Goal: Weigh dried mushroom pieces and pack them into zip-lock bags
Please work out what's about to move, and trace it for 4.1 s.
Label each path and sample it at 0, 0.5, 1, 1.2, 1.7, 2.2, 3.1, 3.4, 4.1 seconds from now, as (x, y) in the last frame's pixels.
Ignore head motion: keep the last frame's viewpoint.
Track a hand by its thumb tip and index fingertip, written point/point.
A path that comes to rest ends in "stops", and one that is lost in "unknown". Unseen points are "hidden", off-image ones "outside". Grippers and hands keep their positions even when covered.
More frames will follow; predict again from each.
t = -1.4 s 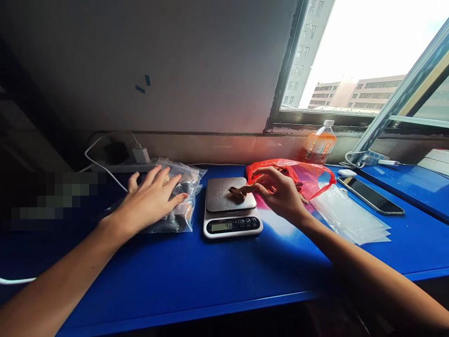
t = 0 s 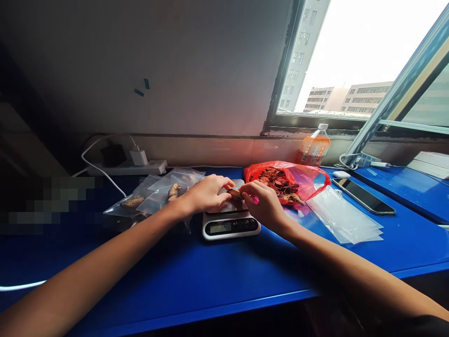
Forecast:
tan dried mushroom slice: hidden (272, 177) (293, 195) (298, 201) (306, 218) (306, 218) (306, 218) (306, 218) hidden
left hand: (230, 195)/(235, 190) (219, 186)/(218, 178) (196, 195)/(196, 188) (197, 199)/(198, 190) (199, 206)/(201, 196) stops
right hand: (245, 194)/(239, 196) (269, 176)/(262, 175) (286, 188)/(286, 189) (286, 188)/(285, 188) (296, 180)/(295, 181) (292, 195)/(290, 193) (282, 179)/(279, 162) (279, 180)/(273, 170) (257, 191)/(250, 190)

